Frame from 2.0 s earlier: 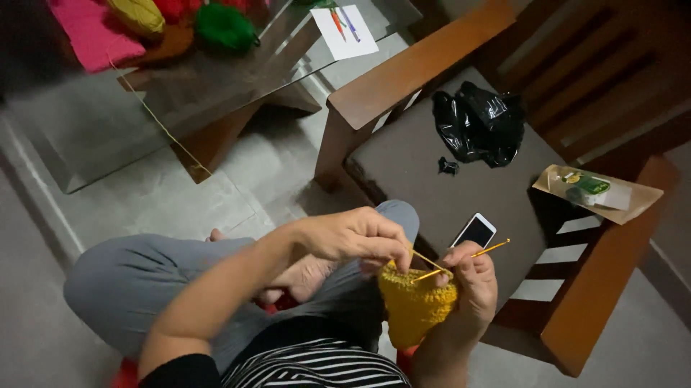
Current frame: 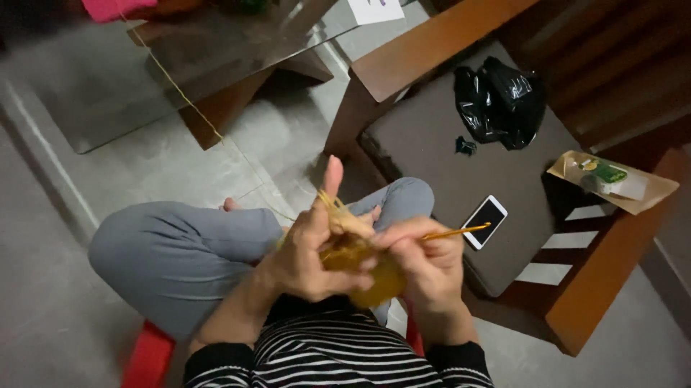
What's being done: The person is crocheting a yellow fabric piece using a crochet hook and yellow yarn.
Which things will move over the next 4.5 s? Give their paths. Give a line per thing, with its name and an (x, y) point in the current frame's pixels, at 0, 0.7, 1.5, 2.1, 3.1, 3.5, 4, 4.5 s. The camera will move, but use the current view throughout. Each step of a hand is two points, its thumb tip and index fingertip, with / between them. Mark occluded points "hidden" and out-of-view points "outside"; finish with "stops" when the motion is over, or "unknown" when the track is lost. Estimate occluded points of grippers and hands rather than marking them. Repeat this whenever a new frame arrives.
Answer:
yellow crocheted fabric piece: (365, 272) (333, 234) (356, 268) (354, 267) (360, 262) (324, 238) (361, 261) (361, 266)
orange crochet hook: (437, 235) (436, 247) (441, 229) (415, 246) (436, 248) (414, 252) (451, 255) (438, 248)
yellow yarn strand: (225, 142) (238, 131) (246, 137) stops
left hand: (363, 275)/(323, 181) (403, 239)/(375, 169) (385, 251)/(391, 181) (384, 241)/(385, 175) (397, 253)/(397, 188) (393, 240)/(384, 184) (392, 249)/(392, 178) (394, 255)/(399, 187)
right hand: (396, 239)/(379, 241) (423, 235)/(415, 222) (447, 226)/(430, 229) (411, 253)/(406, 250) (436, 248)/(416, 243) (395, 242)/(398, 235) (448, 253)/(425, 244) (439, 246)/(419, 243)

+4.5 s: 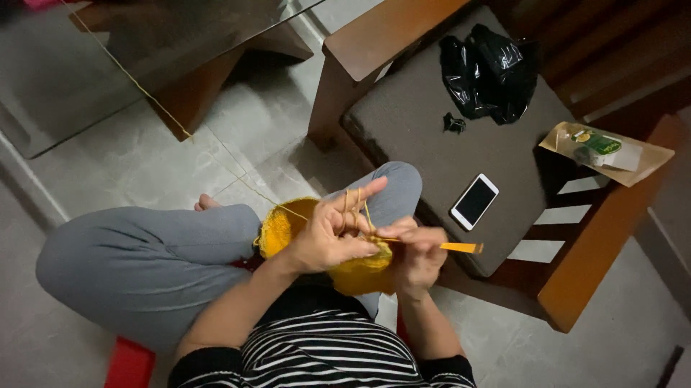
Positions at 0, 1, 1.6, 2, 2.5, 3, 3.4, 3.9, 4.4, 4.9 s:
yellow crocheted fabric piece: (345, 266) (348, 265) (343, 272) (346, 268) (349, 265) (342, 280) (354, 266) (354, 260) (339, 280) (339, 280)
orange crochet hook: (426, 244) (441, 240) (440, 266) (433, 266) (436, 257) (443, 258) (438, 233) (428, 221) (440, 239) (441, 250)
left hand: (380, 254)/(382, 180) (375, 253)/(368, 163) (363, 266)/(381, 179) (376, 255)/(378, 171) (380, 254)/(367, 162) (371, 272)/(390, 187) (386, 253)/(377, 168) (386, 245)/(377, 171) (374, 242)/(381, 186) (371, 246)/(381, 193)
right hand: (427, 241)/(407, 238) (444, 245)/(419, 236) (438, 270)/(412, 256) (429, 269)/(407, 253) (433, 259)/(412, 244) (451, 267)/(422, 257) (442, 239)/(422, 231) (436, 225)/(421, 216) (445, 239)/(423, 236) (440, 244)/(423, 241)

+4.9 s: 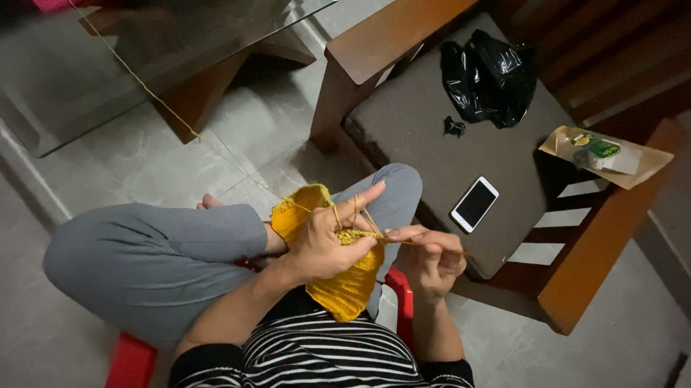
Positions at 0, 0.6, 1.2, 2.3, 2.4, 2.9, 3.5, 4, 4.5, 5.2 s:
yellow crocheted fabric piece: (340, 278) (344, 275) (349, 271) (347, 265) (347, 265) (343, 273) (351, 273) (346, 267) (346, 269) (349, 272)
orange crochet hook: (441, 249) (439, 233) (396, 275) (407, 256) (417, 270) (440, 254) (423, 248) (407, 250) (401, 257) (449, 248)
left hand: (372, 245)/(382, 192) (378, 252)/(387, 189) (370, 231)/(371, 182) (381, 243)/(376, 174) (382, 246)/(380, 177) (374, 243)/(388, 192) (390, 249)/(385, 179) (386, 250)/(367, 169) (386, 248)/(366, 167) (383, 261)/(381, 173)
right hand: (440, 243)/(423, 240) (443, 231)/(425, 231) (376, 263)/(378, 252) (398, 265)/(389, 243) (407, 273)/(393, 249) (441, 255)/(418, 249) (418, 247)/(406, 234) (394, 246)/(392, 238) (388, 255)/(388, 242) (455, 252)/(431, 245)

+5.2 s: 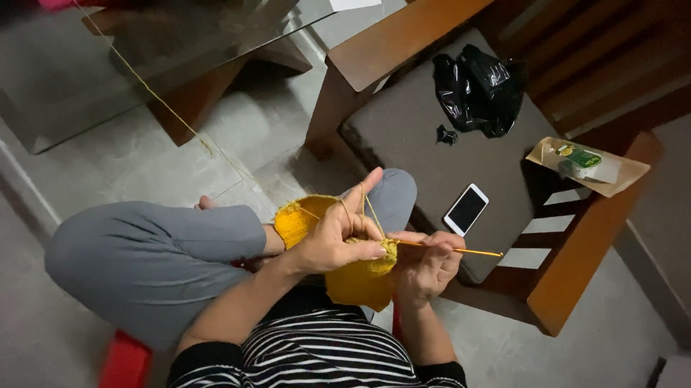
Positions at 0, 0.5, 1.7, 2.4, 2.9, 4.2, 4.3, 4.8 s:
yellow crocheted fabric piece: (349, 272) (347, 273) (348, 273) (353, 267) (351, 271) (350, 261) (350, 261) (335, 245)
orange crochet hook: (446, 248) (430, 235) (416, 227) (410, 237) (431, 225) (405, 230) (406, 230) (382, 193)
left hand: (383, 260)/(381, 176) (376, 261)/(395, 190) (382, 244)/(380, 179) (388, 244)/(394, 206) (385, 245)/(388, 180) (377, 238)/(373, 168) (376, 241)/(374, 171) (369, 209)/(367, 182)
right hand: (452, 252)/(428, 246) (443, 235)/(423, 236) (422, 222)/(404, 223) (398, 232)/(409, 231) (436, 223)/(420, 216) (410, 228)/(401, 217) (410, 227)/(401, 216) (386, 185)/(378, 183)

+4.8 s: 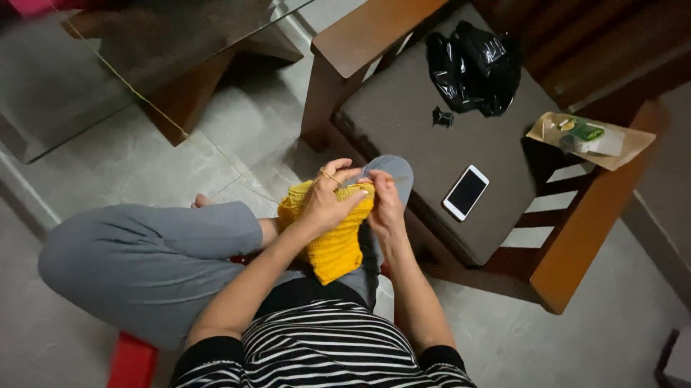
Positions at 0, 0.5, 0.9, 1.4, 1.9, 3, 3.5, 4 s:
yellow crocheted fabric piece: (333, 237) (336, 221) (329, 220) stops
orange crochet hook: (378, 181) (385, 170) (385, 170) (376, 168) (376, 165) (371, 171) stops
left hand: (364, 198)/(360, 171) (328, 225)/(317, 215) outside (496, 385)/(474, 386) (474, 362)/(447, 358) (450, 347)/(447, 345) (448, 337)/(449, 338) (445, 333)/(446, 335)
right hand: (382, 173)/(373, 172) (389, 164)/(382, 159) (383, 164)/(375, 161) (373, 159)/(365, 158) (371, 160)/(362, 158) (367, 163)/(359, 160) stops

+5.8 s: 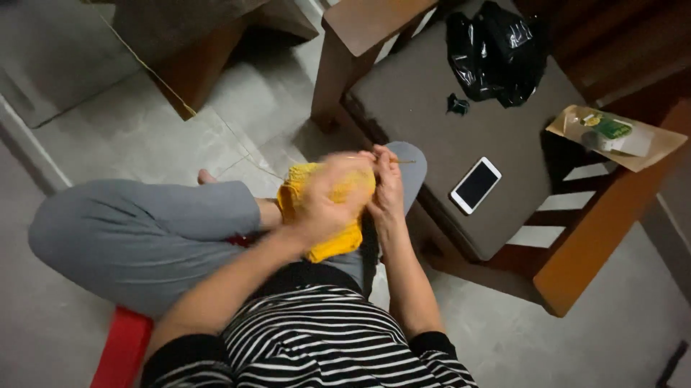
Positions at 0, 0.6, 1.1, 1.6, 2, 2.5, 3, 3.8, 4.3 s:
yellow crocheted fabric piece: (327, 213) (327, 235) (342, 216) (297, 233) (267, 176) (274, 152) (278, 150) (269, 127) (271, 145)
orange crochet hook: (383, 161) (399, 195) (469, 237) (460, 209) (372, 140) (364, 127) (373, 140) (366, 157) (379, 160)
yellow yarn strand: (195, 114) (195, 114) (195, 114) (195, 114) (195, 114) (186, 78) (191, 80) (192, 71) (191, 69)
left hand: (366, 191)/(371, 170) (361, 219)/(354, 212) (312, 200)/(326, 193) (276, 200)/(296, 199) (328, 144)/(329, 105) (296, 91)/(303, 103) (284, 129)/(268, 139) (328, 146)/(309, 74) (331, 149)/(303, 82)
right hand: (386, 153)/(377, 149) (389, 184)/(383, 174) (447, 211)/(447, 196) (465, 233)/(460, 242) (358, 128)/(355, 124) (358, 121)/(354, 119) (361, 131)/(359, 126) (361, 151)/(359, 142) (366, 153)/(358, 151)

